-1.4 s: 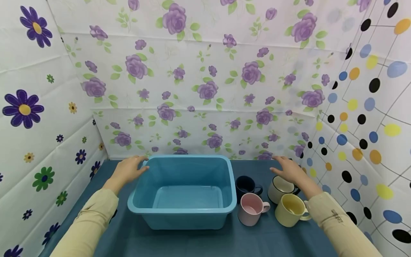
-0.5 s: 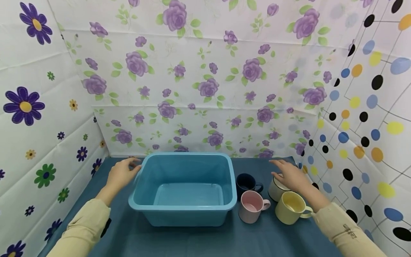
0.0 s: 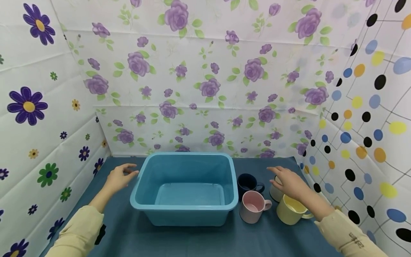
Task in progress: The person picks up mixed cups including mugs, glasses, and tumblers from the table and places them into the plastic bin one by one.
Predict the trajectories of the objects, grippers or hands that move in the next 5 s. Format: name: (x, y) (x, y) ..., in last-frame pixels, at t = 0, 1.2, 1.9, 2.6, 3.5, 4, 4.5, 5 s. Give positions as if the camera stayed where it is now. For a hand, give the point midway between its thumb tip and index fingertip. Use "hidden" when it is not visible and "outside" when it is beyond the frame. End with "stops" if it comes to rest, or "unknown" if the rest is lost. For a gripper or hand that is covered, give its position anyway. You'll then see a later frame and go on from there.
left hand: (137, 168) (136, 177) (137, 175) (138, 179) stops
right hand: (264, 174) (250, 190) (245, 200) (242, 201) (242, 203) stops

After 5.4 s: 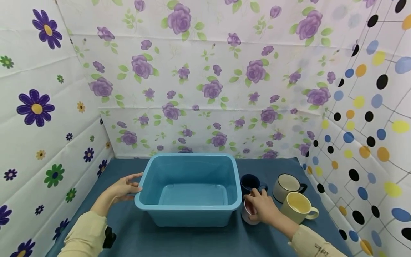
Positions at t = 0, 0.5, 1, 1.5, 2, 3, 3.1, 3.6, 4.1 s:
pink mug: (252, 210) (253, 208) (257, 205) (259, 200) (262, 196) (250, 181) (246, 181) (234, 180) (221, 177)
right hand: (242, 204) (245, 199) (250, 197) (250, 189) (252, 186) (238, 171) (235, 171) (223, 171) (209, 168)

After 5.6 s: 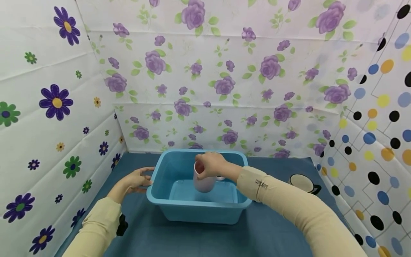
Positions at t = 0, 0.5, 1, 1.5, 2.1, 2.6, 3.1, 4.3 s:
pink mug: (204, 177) (195, 177) (194, 175) (188, 180) (186, 184) (186, 186) (186, 185) (184, 182)
right hand: (194, 169) (185, 169) (184, 169) (179, 175) stops

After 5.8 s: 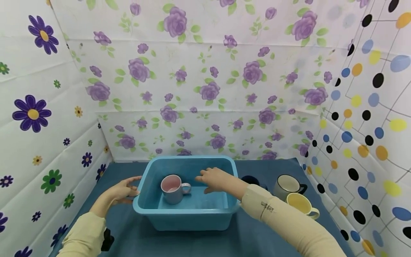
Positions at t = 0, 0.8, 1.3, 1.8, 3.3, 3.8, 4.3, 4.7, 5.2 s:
right hand: (197, 186) (214, 186) (228, 180) (238, 177) (237, 181) (237, 185) stops

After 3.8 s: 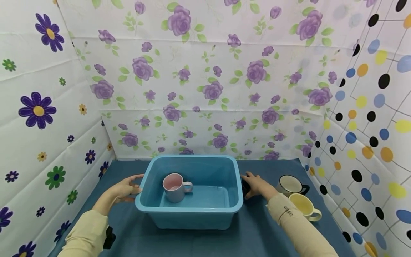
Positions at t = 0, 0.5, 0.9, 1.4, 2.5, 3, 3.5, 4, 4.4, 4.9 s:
dark blue mug: (249, 189) (249, 189) (249, 190) (249, 190) (250, 192) (251, 190) (251, 188) (251, 187) (252, 184) (253, 181)
right hand: (239, 184) (241, 184) (241, 185) (241, 186) (242, 190) (243, 188) (244, 185) (245, 180) (247, 177) (248, 173)

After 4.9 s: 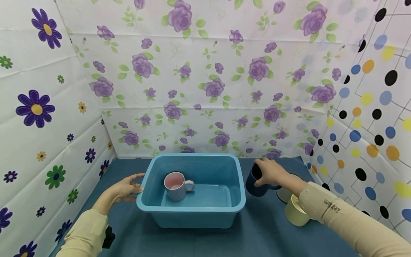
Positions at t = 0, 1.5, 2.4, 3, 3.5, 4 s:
dark blue mug: (257, 181) (254, 169) (233, 165) (223, 164) (217, 167) (213, 169)
right hand: (250, 172) (244, 159) (224, 157) (214, 157) (207, 159) (204, 162)

